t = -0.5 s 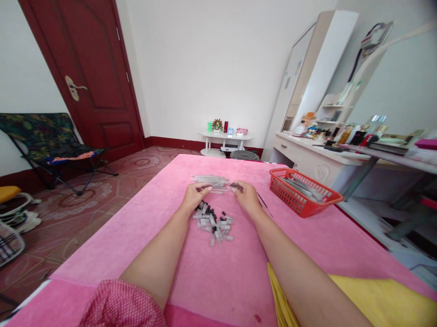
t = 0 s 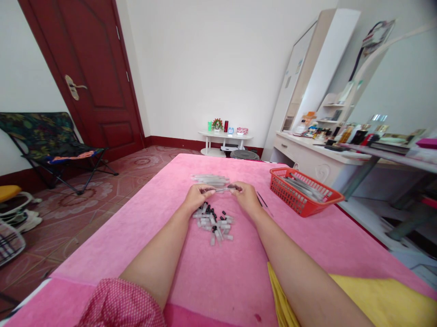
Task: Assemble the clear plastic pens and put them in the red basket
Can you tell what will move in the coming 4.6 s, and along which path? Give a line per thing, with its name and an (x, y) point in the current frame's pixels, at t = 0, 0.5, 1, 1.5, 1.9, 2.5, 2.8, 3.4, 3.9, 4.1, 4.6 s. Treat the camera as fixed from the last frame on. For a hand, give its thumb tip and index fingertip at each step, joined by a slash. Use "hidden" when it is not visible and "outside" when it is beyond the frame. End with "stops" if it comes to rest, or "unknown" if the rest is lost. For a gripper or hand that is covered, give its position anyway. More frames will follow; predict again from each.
black ink refill: hidden hidden hidden hidden hidden (240, 195) (236, 195) (233, 191) (228, 192) (222, 182) hidden
left hand: (215, 193)/(217, 190) (215, 193)/(217, 192) (225, 195)/(226, 187) (210, 182)/(211, 182) (201, 177)/(207, 182) (206, 192)/(211, 189) (209, 196)/(211, 193) (205, 190)/(209, 189) (211, 192)/(217, 190) (207, 188)/(213, 185) (203, 184)/(207, 180)
right hand: (232, 191)/(227, 187) (230, 190)/(226, 194) (229, 192)/(230, 197) (285, 175)/(286, 171) (249, 203)/(253, 198) (247, 201)/(246, 200) (240, 200)/(238, 200) (242, 195)/(238, 195) (237, 193)/(234, 193) (242, 175)/(242, 172) (224, 214)/(222, 212)

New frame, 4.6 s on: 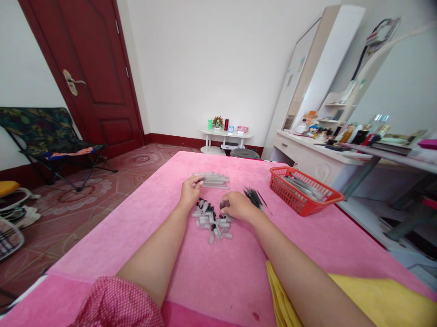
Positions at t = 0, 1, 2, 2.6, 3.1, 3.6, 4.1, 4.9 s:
clear plastic pen barrel: (200, 182) (217, 187) (219, 189) (219, 189) (218, 187) (194, 176) (195, 176) (215, 186)
black-tipped pen end piece: (223, 210) (230, 187) (231, 189) (230, 190) (229, 188) (200, 167) (202, 167) (226, 185)
pile of pen caps and end pieces: (212, 221) (212, 221) (212, 221) (212, 221) (212, 221) (200, 212) (199, 200) (216, 208)
left hand: (202, 182)/(207, 178) (211, 190)/(218, 187) (212, 192)/(219, 189) (213, 192)/(221, 189) (212, 190)/(219, 187) (194, 180)/(195, 174) (196, 180)/(198, 174) (209, 189)/(215, 186)
right hand: (223, 212)/(221, 210) (232, 190)/(228, 186) (230, 190)/(231, 193) (230, 189)/(231, 195) (228, 187)/(234, 198) (194, 244)/(187, 221) (200, 210)/(194, 203) (227, 189)/(225, 187)

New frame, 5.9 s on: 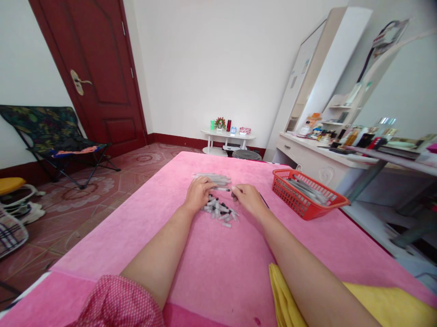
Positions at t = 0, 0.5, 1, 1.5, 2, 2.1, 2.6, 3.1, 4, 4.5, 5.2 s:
clear plastic pen barrel: (218, 189) (200, 172) (197, 172) (202, 176) (211, 179) (213, 180) (214, 181) (221, 181) hidden hidden hidden
clear plastic pen barrel: hidden hidden hidden hidden hidden hidden hidden hidden hidden (200, 185) (208, 181)
black-tipped pen end piece: (229, 191) (204, 163) (192, 165) (193, 169) (198, 172) (200, 173) hidden hidden hidden hidden hidden
clear pen cap: hidden (233, 210) (234, 185) (233, 184) (232, 184) (233, 184) (233, 184) (233, 184) hidden hidden hidden
left hand: (211, 190)/(219, 187) (205, 180)/(205, 175) (205, 174)/(193, 165) (208, 175)/(194, 169) (214, 177)/(200, 172) (214, 178)/(203, 173) (218, 180)/(211, 177) (226, 180)/(221, 178) (202, 187)/(206, 184) (201, 186)/(205, 184) (207, 185)/(212, 183)
right hand: (232, 188)/(232, 197) (234, 212)/(236, 213) (234, 185)/(232, 183) (231, 184)/(235, 183) (232, 184)/(235, 181) (232, 185)/(231, 181) (237, 185)/(232, 183) (231, 183)/(231, 191) (242, 192)/(237, 181) (231, 198)/(227, 194) (253, 194)/(254, 195)

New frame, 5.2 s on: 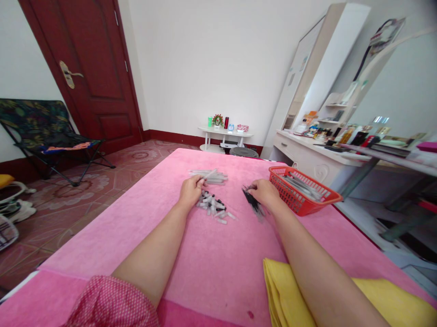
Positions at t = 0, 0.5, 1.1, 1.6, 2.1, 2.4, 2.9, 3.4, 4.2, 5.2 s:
clear plastic pen barrel: (204, 178) (209, 181) (210, 182) (214, 185) (199, 171) (196, 170) (209, 182) (212, 183) (217, 186) (217, 186)
black ink refill: hidden (243, 195) (236, 188) (234, 188) (200, 162) hidden hidden hidden hidden hidden
black-tipped pen end piece: hidden hidden hidden hidden hidden (225, 203) (234, 200) (236, 181) (232, 184) (231, 184)
left hand: (203, 182)/(208, 180) (206, 184)/(211, 181) (206, 184)/(211, 181) (207, 186)/(213, 184) (200, 177)/(203, 174) (200, 175)/(201, 173) (208, 185)/(213, 181) (209, 187)/(215, 183) (212, 189)/(219, 187) (212, 189)/(220, 186)
right hand: (249, 191)/(250, 192) (250, 200)/(250, 199) (245, 194)/(242, 194) (248, 189)/(244, 189) (235, 178)/(232, 175) (229, 208)/(223, 206) (235, 202)/(234, 201) (236, 184)/(233, 181) (233, 186)/(230, 184) (232, 185)/(233, 186)

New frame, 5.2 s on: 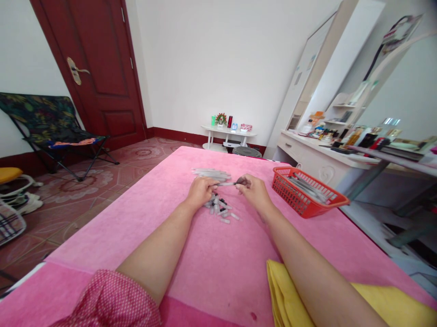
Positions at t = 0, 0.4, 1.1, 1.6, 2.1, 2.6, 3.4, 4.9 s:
clear plastic pen barrel: (221, 184) (223, 185) (222, 185) (223, 186) (195, 168) (206, 174) (218, 179) hidden
black-tipped pen end piece: (235, 183) (236, 185) (235, 186) (236, 186) (192, 159) (193, 168) (200, 172) hidden
clear pen cap: (235, 216) (235, 216) (235, 216) (235, 216) (234, 215) (234, 182) (237, 182) hidden
left hand: (216, 188)/(224, 185) (217, 188)/(224, 185) (217, 188)/(225, 186) (217, 189)/(224, 186) (207, 172)/(205, 170) (212, 173)/(211, 172) (224, 176)/(219, 175) (209, 181)/(212, 181)
right hand: (236, 185)/(237, 185) (236, 182)/(238, 194) (235, 184)/(237, 191) (237, 184)/(239, 195) (238, 215)/(231, 210) (232, 183)/(237, 179) (235, 182)/(235, 181) (259, 179)/(257, 179)

